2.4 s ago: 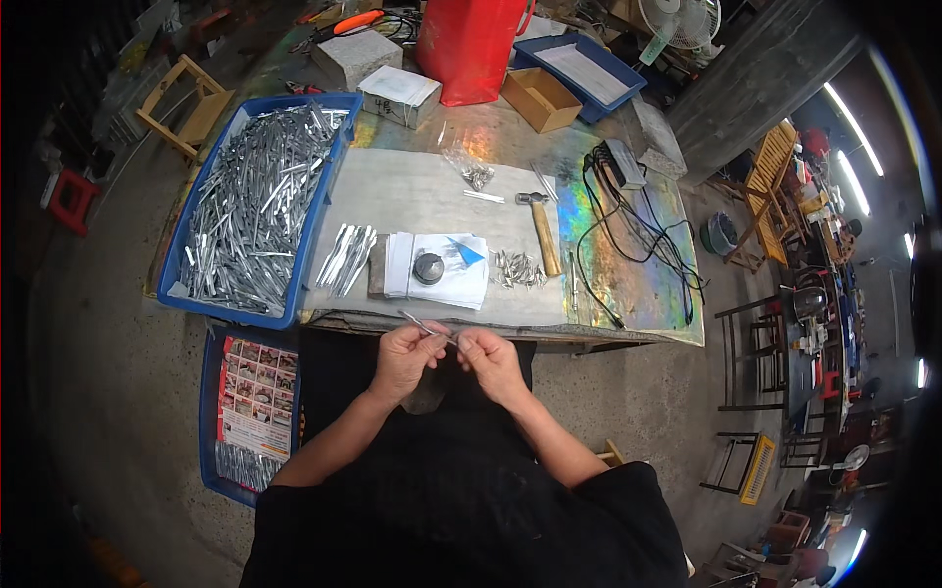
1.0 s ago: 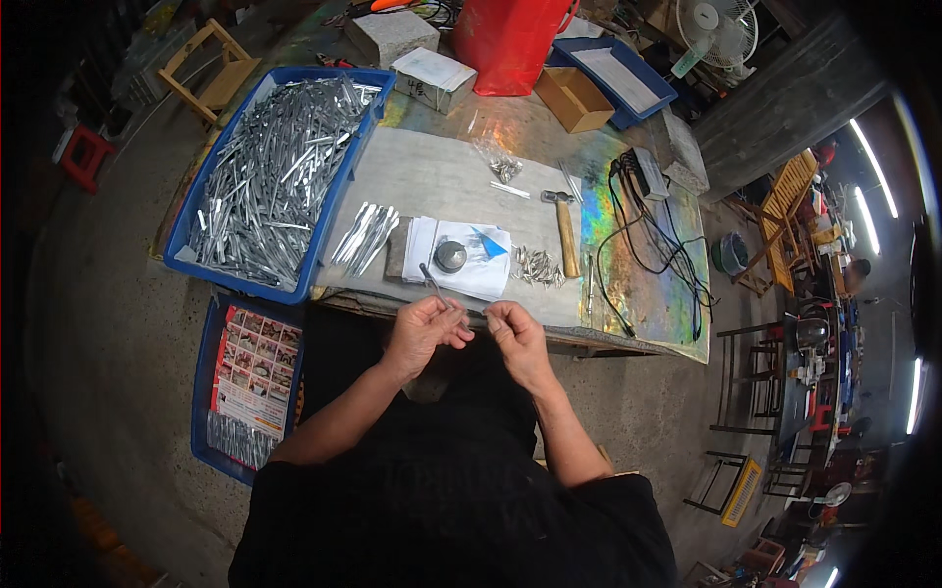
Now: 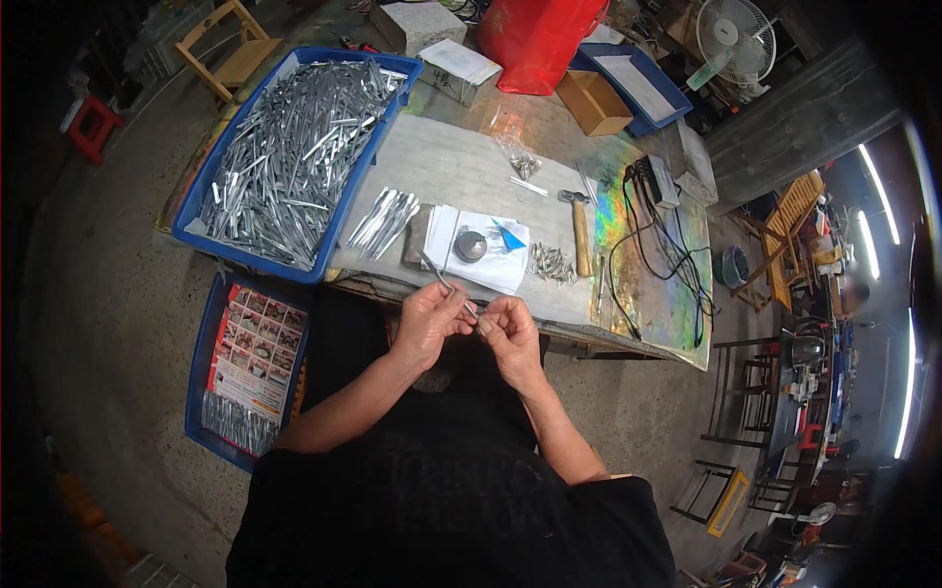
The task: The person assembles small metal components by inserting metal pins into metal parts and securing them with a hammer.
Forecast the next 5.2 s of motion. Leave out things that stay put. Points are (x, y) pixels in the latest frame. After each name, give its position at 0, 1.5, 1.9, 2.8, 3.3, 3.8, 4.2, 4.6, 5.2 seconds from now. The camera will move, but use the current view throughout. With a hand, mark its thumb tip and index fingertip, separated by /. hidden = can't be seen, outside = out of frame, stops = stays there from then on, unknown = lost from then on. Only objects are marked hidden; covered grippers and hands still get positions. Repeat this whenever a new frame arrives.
wooden-handled hammer: (580, 229) (580, 229) (580, 229) (595, 221) (565, 244) (569, 233) (542, 235) (730, 194) (543, 235)
thin metal strip: (449, 288) (456, 225) (458, 226) (478, 242) (487, 239) stops
left hand: (460, 293)/(466, 293) (469, 235)/(468, 242) (469, 234)/(468, 240) (480, 244)/(476, 243) stops

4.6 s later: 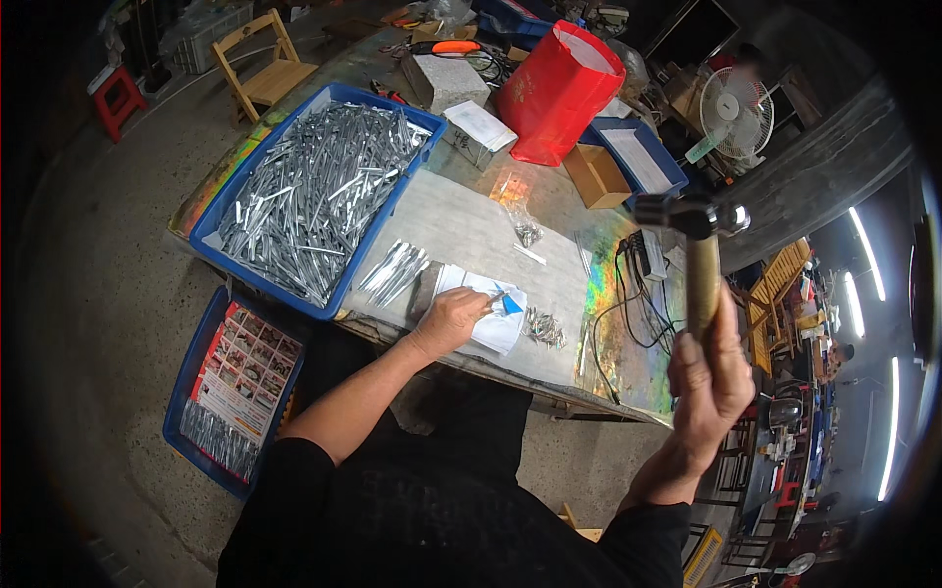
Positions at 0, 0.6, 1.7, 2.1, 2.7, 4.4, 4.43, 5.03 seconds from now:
wooden-handled hammer: (702, 282) (544, 306) (570, 297) (571, 296) (572, 302) stops
thin metal strip: (490, 300) (490, 301) (442, 280) (389, 266) hidden hidden hidden hidden
left hand: (484, 305)/(482, 303) (483, 306)/(482, 304) (453, 280)/(453, 289) (395, 286)/(393, 285) (395, 290)/(390, 288) (425, 357)/(430, 344) (426, 359)/(433, 344) (448, 349)/(454, 341)
right hand: (665, 341)/(689, 288) (590, 355)/(592, 312) (573, 306)/(574, 300) (573, 319)/(578, 311) (576, 338)/(581, 327) (476, 356)/(474, 354) (478, 357)/(475, 356) (486, 358)/(475, 375)

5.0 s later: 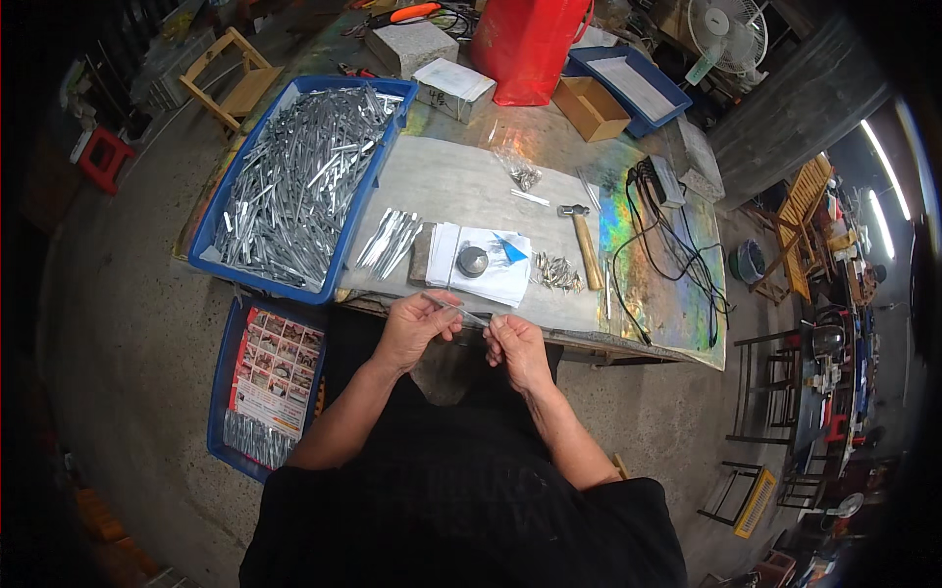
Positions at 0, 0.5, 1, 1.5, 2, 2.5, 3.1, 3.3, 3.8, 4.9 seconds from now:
left hand: (454, 311)/(459, 301) (476, 315)/(480, 309) (479, 313)/(481, 314) (476, 315)/(476, 319) (471, 313)/(478, 320) (467, 309)/(480, 316) (467, 310)/(480, 315) (468, 311)/(479, 316) (467, 311)/(480, 316) (454, 295)/(460, 296)

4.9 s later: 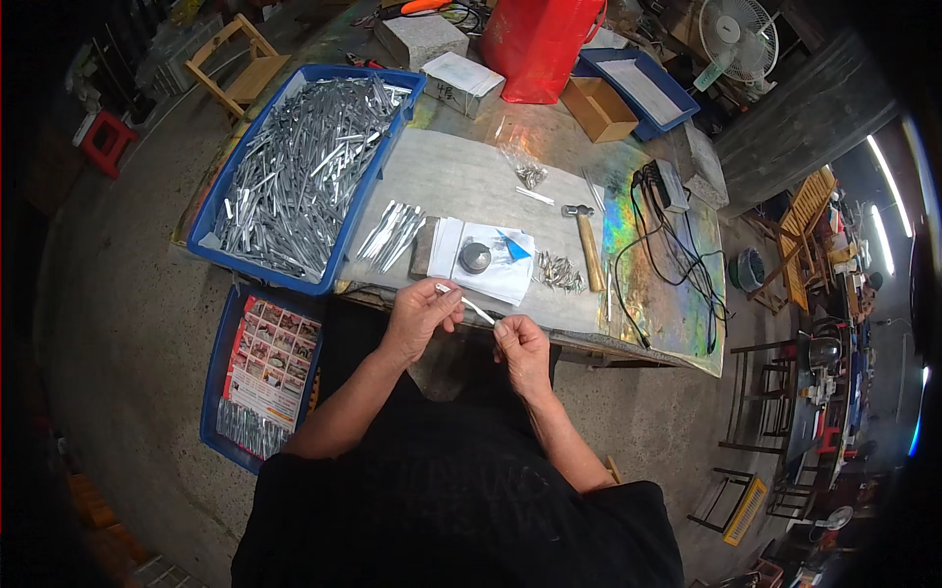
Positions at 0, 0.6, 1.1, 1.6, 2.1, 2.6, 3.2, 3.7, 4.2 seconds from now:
wooden-handled hammer: (587, 245) (587, 236) (586, 238) (586, 238) (586, 238) (592, 234) (513, 196) (509, 188) (512, 180)
thin metal strip: (469, 304) (492, 259) (483, 197) (490, 205) (489, 210) (477, 196) (480, 203) (482, 205) hidden
left hand: (456, 290)/(461, 291) (458, 260)/(458, 257) (455, 208)/(454, 204) (462, 216)/(460, 213) (459, 222)/(459, 218) (455, 196)/(455, 197) stops
right hand: (501, 323)/(498, 330) (584, 257)/(587, 250) (585, 255)/(598, 250) (584, 257)/(597, 250) (584, 256)/(597, 250) (590, 248)/(597, 251) (529, 223)/(526, 195) (528, 216)/(523, 189) (531, 209)/(527, 180)

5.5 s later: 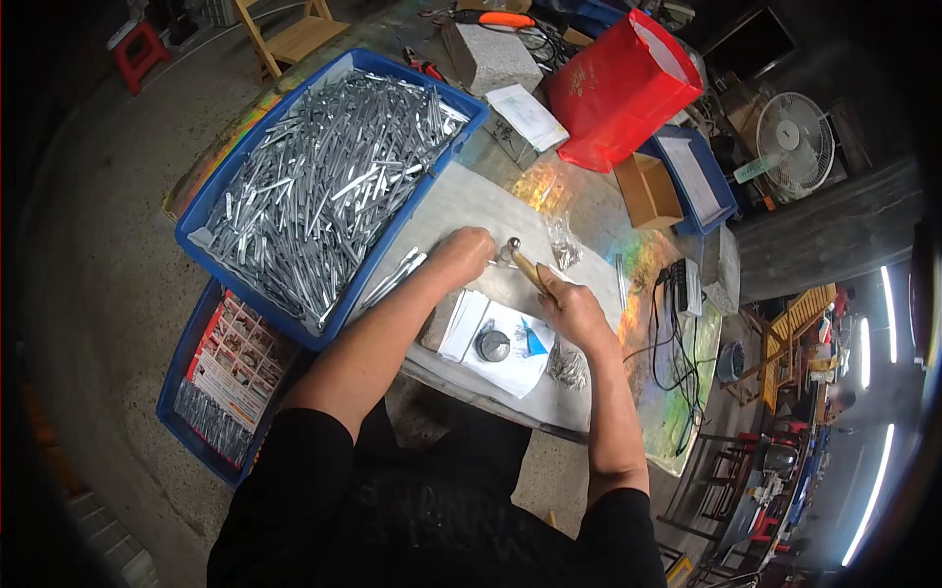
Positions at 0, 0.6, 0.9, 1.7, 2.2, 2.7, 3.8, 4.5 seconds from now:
wooden-handled hammer: (531, 272) (537, 263) (551, 270) (567, 280) (603, 315) (596, 299) (604, 323) (604, 323)
thin metal strip: (500, 263) (500, 260) (504, 259) (505, 258) (502, 247) (523, 270) (491, 365) (482, 378)
left hand: (481, 258)/(481, 258) (481, 254)/(479, 253) (481, 254)/(480, 252) (481, 253)/(478, 251) (477, 244)/(476, 240) (490, 275)/(487, 275) (469, 356)/(473, 348) (467, 353)/(474, 358)
right hand: (547, 296)/(543, 266) (550, 293)/(551, 262) (558, 297)/(560, 267) (572, 311)/(577, 283) (601, 327)/(597, 318) (595, 310)/(595, 309) (534, 367)/(520, 383) (510, 390)/(496, 403)

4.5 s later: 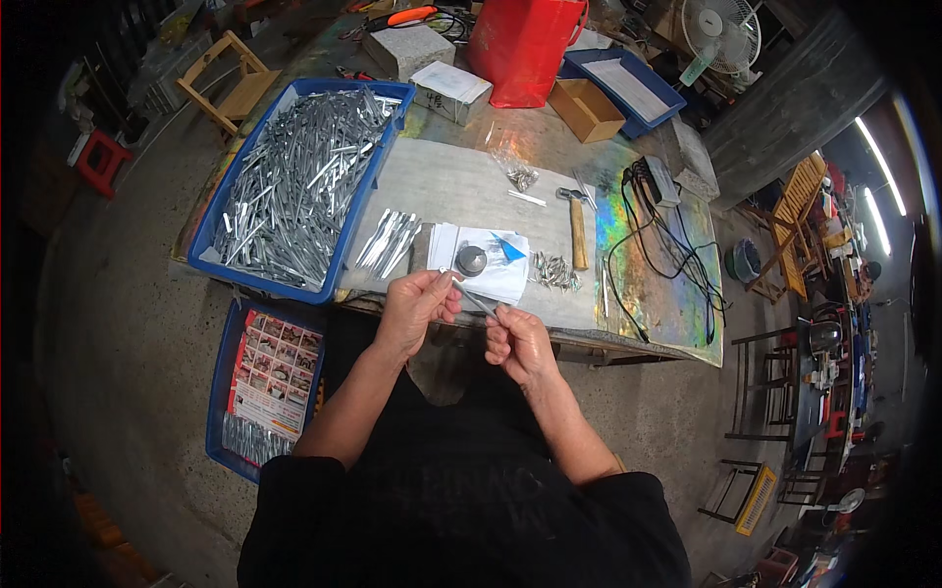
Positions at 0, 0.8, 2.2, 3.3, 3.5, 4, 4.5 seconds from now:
thin metal strip: (473, 298) (469, 301) (482, 316) (482, 308) (481, 309) (460, 296) (465, 300)
small metal pin: hidden hidden (549, 271) (494, 319) (495, 321) (489, 325) hidden
left hand: (450, 276)/(460, 282) (484, 312)/(486, 311) (490, 325)/(491, 323) (491, 327)/(494, 330) (490, 325)/(492, 327) (472, 304)/(475, 303) (476, 307)/(479, 305)
right hand: (503, 304)/(496, 322) (497, 315)/(490, 330) (550, 278)/(551, 271) (501, 319)/(505, 322) (499, 322)/(504, 326) (497, 324)/(494, 339) (496, 323)/(492, 337)

